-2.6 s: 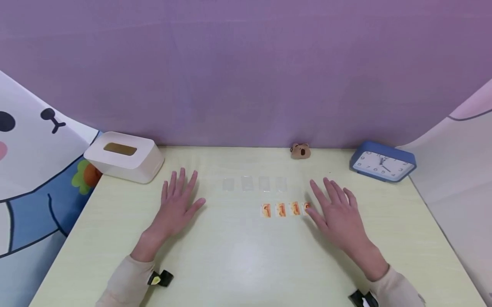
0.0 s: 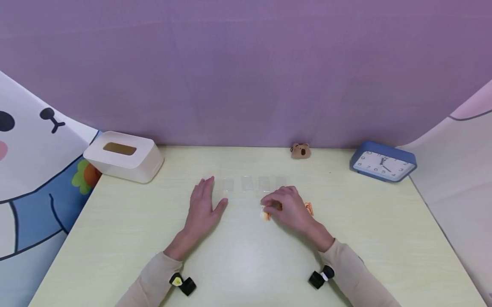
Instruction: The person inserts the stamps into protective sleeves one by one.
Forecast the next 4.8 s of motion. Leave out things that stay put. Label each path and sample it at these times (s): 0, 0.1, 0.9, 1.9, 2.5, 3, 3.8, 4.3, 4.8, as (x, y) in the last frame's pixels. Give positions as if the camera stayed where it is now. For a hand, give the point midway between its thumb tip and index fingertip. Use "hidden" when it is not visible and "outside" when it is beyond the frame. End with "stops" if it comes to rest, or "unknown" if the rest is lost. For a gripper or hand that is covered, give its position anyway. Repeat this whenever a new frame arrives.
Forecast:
orange and white stamp: (265, 214) (265, 212) (263, 206) (267, 201) (268, 198) (267, 197) (265, 200) stops
clear plastic sleeve: (228, 184) (228, 184) (228, 184) (229, 185) (237, 191) (249, 202) (253, 206) stops
left hand: (218, 189) (218, 189) (221, 187) (226, 190) (234, 194) (246, 207) (251, 212) stops
right hand: (261, 207) (262, 206) (265, 203) (271, 198) (273, 196) (273, 196) (271, 199) stops

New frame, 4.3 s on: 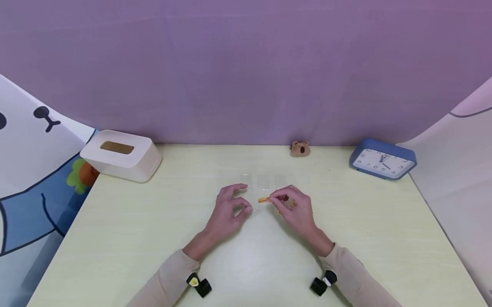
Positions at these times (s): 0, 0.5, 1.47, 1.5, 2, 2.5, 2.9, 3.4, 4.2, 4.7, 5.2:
right hand: (269, 198) (269, 199) (266, 201) (266, 201) (266, 204) (264, 206) (261, 205) (263, 201) (263, 200) (268, 200) (267, 201)

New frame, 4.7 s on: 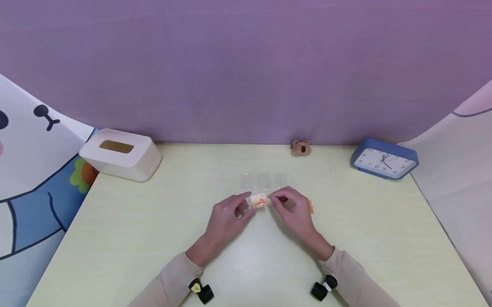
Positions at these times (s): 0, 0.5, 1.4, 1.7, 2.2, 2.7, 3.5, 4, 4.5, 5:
orange and white stamp: (260, 200) (259, 201) (255, 202) (254, 202) (259, 203) (259, 209) (243, 195) (233, 188) (229, 183) (228, 181)
clear plastic sleeve: (255, 201) (256, 201) (255, 202) (254, 202) (259, 203) (259, 209) (243, 195) (233, 188) (229, 183) (228, 181)
left hand: (253, 203) (253, 204) (253, 203) (253, 203) (256, 207) (254, 207) (237, 196) (227, 189) (222, 185) (221, 182)
right hand: (268, 200) (267, 201) (265, 202) (267, 200) (264, 201) (263, 200) (280, 194) (283, 201) (279, 205) (278, 206)

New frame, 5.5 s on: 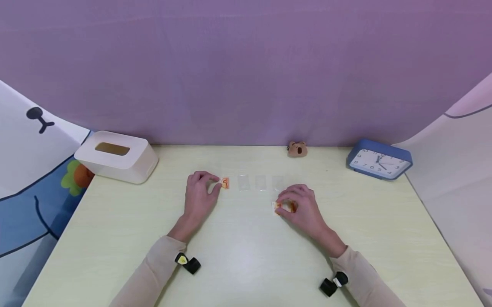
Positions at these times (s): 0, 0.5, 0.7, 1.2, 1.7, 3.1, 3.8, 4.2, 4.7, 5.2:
clear plastic sleeve: (244, 182) (244, 182) (244, 182) (244, 182) (244, 182) (243, 202) (246, 203) (247, 204) (250, 206) (253, 209)
left hand: (218, 184) (217, 184) (217, 184) (222, 185) (242, 193) (243, 205) (243, 205) (246, 205) (249, 209) (251, 211)
right hand: (276, 207) (277, 204) (277, 205) (280, 202) (282, 200) (283, 200) (282, 200) (282, 200) (280, 202) (275, 206)

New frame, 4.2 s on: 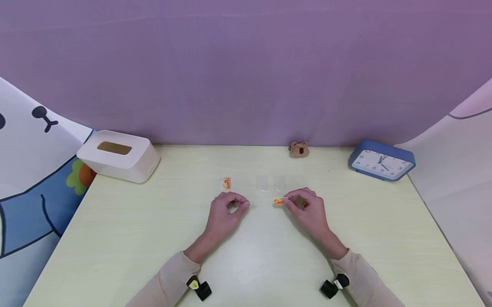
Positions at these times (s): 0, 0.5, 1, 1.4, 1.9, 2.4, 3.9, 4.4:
orange and white stamp: (278, 201) (276, 202) (271, 205) (269, 206) (268, 207) (269, 205) (267, 210) (265, 211)
clear plastic sleeve: (248, 204) (251, 206) (253, 209) (254, 209) (254, 209) (255, 209) (257, 211) (259, 211)
left hand: (247, 205) (250, 209) (251, 210) (252, 211) (253, 211) (253, 211) (254, 214) (256, 214)
right hand: (283, 200) (281, 202) (276, 206) (275, 207) (274, 208) (274, 206) (271, 209) (269, 211)

